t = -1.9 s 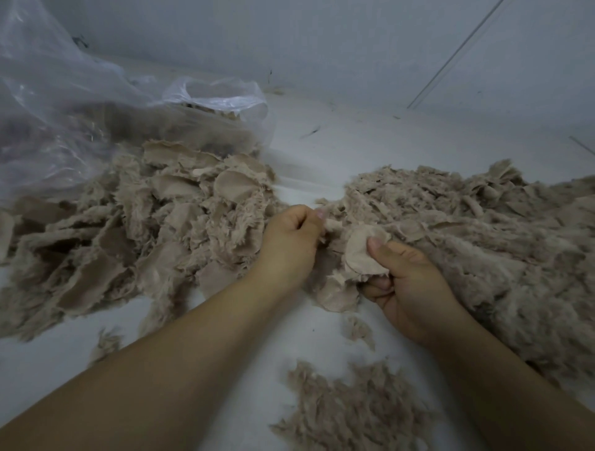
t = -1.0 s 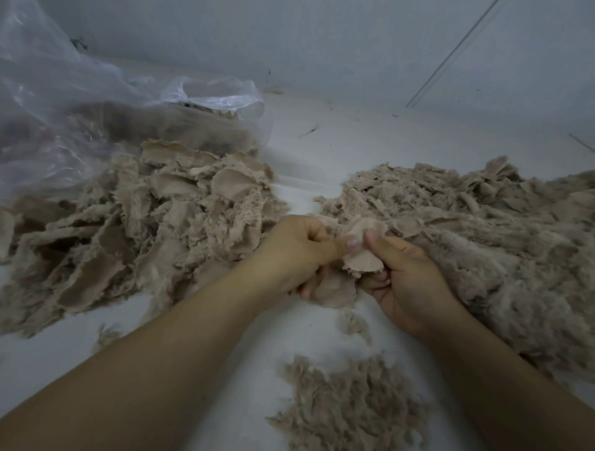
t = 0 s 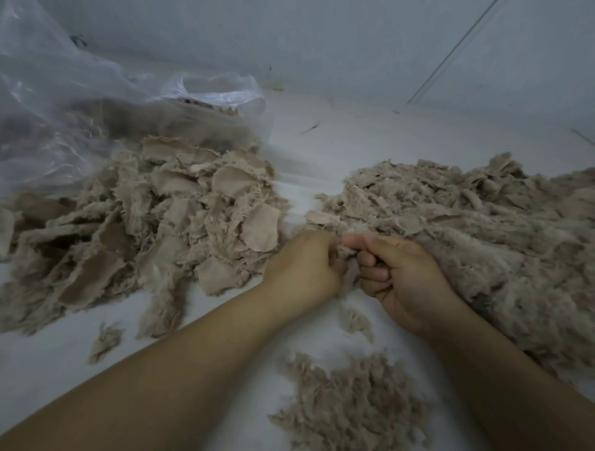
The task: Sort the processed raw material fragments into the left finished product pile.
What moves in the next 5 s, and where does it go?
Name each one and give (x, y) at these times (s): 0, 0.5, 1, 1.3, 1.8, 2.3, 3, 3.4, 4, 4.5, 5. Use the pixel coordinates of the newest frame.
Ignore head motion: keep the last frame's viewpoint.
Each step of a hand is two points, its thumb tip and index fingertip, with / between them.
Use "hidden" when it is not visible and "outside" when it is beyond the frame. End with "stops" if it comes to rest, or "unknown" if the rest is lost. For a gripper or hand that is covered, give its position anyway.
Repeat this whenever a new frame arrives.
curved beige pulp fragment: (346, 267) (342, 231) (354, 242) (341, 239) (358, 232) (324, 228) (250, 239) stops
creased beige pulp fragment: hidden hidden hidden hidden hidden hidden hidden (336, 235) (355, 231) (355, 252) (346, 252)
left hand: (341, 259)/(328, 263) (323, 222)/(336, 213) (345, 225)/(344, 232) (324, 210)/(338, 240) (358, 273)/(354, 271) (311, 209)/(313, 219) (315, 249)/(320, 227) (326, 241)/(328, 235) (347, 224)/(354, 236) (340, 230)/(344, 204) (328, 216)/(334, 225)
right hand: (363, 236)/(343, 241) (357, 238)/(361, 253) (376, 219)/(367, 240) (357, 240)/(364, 256) (375, 223)/(362, 250) (365, 232)/(355, 254) (356, 241)/(338, 250) (355, 244)/(339, 240) (363, 227)/(347, 244) (361, 231)/(363, 262) (348, 249)/(369, 268)

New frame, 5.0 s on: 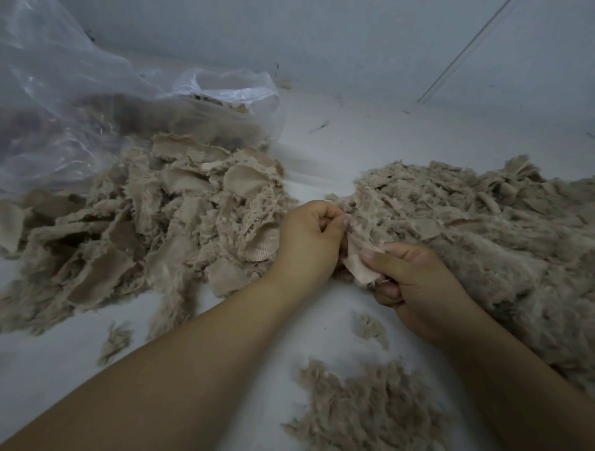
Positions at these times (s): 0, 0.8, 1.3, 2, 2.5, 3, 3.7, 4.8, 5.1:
creased beige pulp fragment: (361, 256) (371, 259) (362, 265) (348, 292) (372, 263) (363, 258) (377, 239) (267, 214) (243, 208)
left hand: (341, 218)/(347, 228) (377, 243)/(359, 242) (365, 229)/(381, 214) (362, 226)/(368, 207) (374, 243)/(375, 240) (364, 220)/(345, 252) (366, 266)/(344, 273) (253, 214)/(250, 208) (329, 250)/(343, 227)
right hand: (363, 252)/(385, 273) (369, 247)/(358, 256) (365, 246)/(367, 268) (347, 268)/(340, 287) (377, 240)/(364, 261) (364, 248)/(365, 271) (391, 230)/(394, 249) (386, 231)/(349, 243) (382, 234)/(347, 241)

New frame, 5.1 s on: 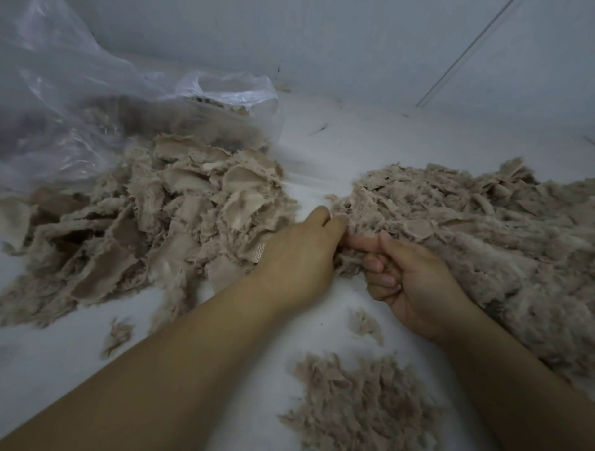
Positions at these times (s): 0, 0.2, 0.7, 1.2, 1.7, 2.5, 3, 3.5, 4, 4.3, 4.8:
ragged beige pulp fragment: (344, 238) (352, 240) (373, 244) (372, 253) (373, 246) (377, 242) (370, 251) (373, 252) (373, 235) (373, 231) (378, 243)
left hand: (326, 249)/(340, 226) (322, 242)/(329, 243) (355, 253)/(359, 257) (354, 232)/(358, 221) (334, 216)/(340, 222) (342, 224)/(343, 234) (355, 224)/(360, 228) (371, 211)/(357, 224) (401, 267)/(358, 247) (376, 255)/(374, 263) (383, 250)/(362, 248)
right hand: (377, 233)/(344, 240) (372, 239)/(341, 244) (376, 232)/(373, 260) (376, 241)/(344, 249) (378, 235)/(354, 262) (387, 226)/(347, 238) (365, 236)/(357, 251) (369, 235)/(357, 249) (388, 225)/(354, 249) (387, 224)/(382, 260) (361, 249)/(373, 277)

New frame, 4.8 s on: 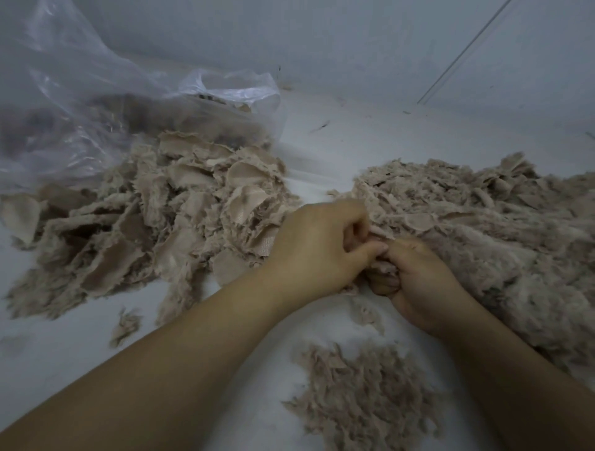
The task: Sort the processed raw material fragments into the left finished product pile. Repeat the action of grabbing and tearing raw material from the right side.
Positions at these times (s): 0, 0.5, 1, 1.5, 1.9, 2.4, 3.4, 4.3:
ragged beige pulp fragment: (378, 234) (366, 253) (357, 236) (311, 221) (281, 212) stops
flat beige pulp fragment: (341, 276) (341, 276) (341, 276) (341, 276) (353, 245) (360, 244) (366, 243) (356, 251)
left hand: (384, 241)/(363, 240) (358, 214)/(357, 223) (368, 244)/(373, 220) (290, 216)/(285, 216) (345, 242)/(341, 242) (356, 233)/(352, 248) (352, 226)/(354, 224) (355, 238)/(361, 235)
right hand: (362, 241)/(375, 268) (356, 247)/(355, 274) (358, 241)/(355, 265) (371, 235)/(352, 237) (360, 243)/(353, 247) (367, 237)/(362, 247) (373, 232)/(365, 244) (366, 241)/(363, 250)

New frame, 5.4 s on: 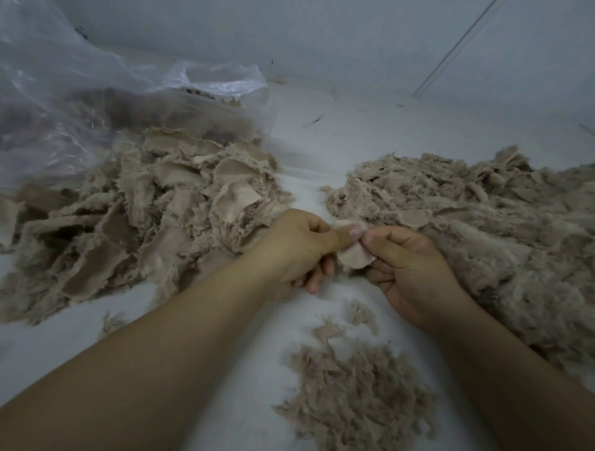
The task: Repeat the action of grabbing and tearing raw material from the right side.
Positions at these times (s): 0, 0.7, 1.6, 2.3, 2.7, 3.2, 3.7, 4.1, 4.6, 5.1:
creased beige pulp fragment: (234, 200) (234, 200) (197, 171) (212, 188) stops
flat beige pulp fragment: (352, 246) hidden hidden hidden (214, 224) stops
frayed beige pulp fragment: hidden hidden hidden hidden (344, 222) (350, 229) (354, 229) (349, 240) (356, 228) (357, 232)
pile of beige pulp flakes: (155, 219) (155, 219) (141, 182) (148, 201) (147, 210) stops
left hand: (357, 230)/(335, 257) (306, 232)/(309, 235) (229, 225)/(230, 224) (260, 246)/(261, 244) (350, 212)/(340, 214) (341, 222)/(341, 230) (346, 223)/(344, 227) (352, 219)/(348, 228) (348, 214)/(354, 224) (344, 219)/(350, 216)
right hand: (366, 235)/(357, 243) (371, 234)/(353, 226) (369, 235)/(346, 232) (368, 231)/(347, 229) (364, 221)/(358, 230) (366, 215)/(343, 213) (361, 222)/(362, 225) (364, 222)/(347, 219) (358, 216)/(361, 231) (353, 231)/(349, 239)

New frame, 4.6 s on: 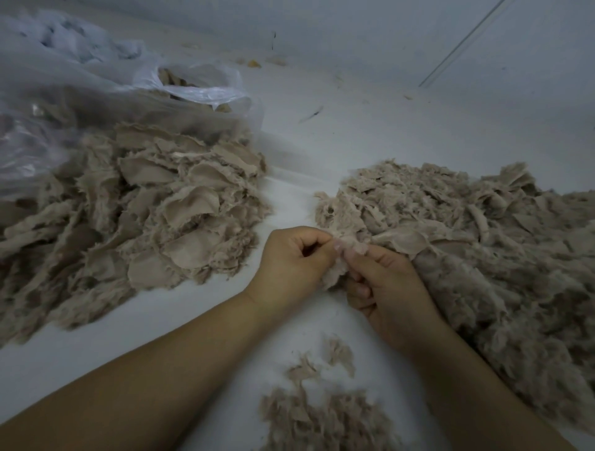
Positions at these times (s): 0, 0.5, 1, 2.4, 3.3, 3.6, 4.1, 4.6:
frayed beige pulp fragment: (341, 259) (343, 262) (335, 275) (338, 259) (345, 262) (341, 264) (336, 253) (242, 240)
left hand: (335, 241)/(340, 254) (331, 246)/(336, 248) (334, 238)/(333, 250) (309, 246)/(309, 266) (329, 291)/(322, 286) (326, 258)/(315, 278) (312, 245)/(307, 266) (239, 231)/(236, 233)
right hand: (344, 247)/(346, 264) (339, 258)/(334, 267) (340, 253)/(336, 280) (344, 250)/(339, 260) (355, 241)/(343, 264) (356, 240)/(336, 258) (332, 269)/(330, 276) (334, 263)/(327, 270)

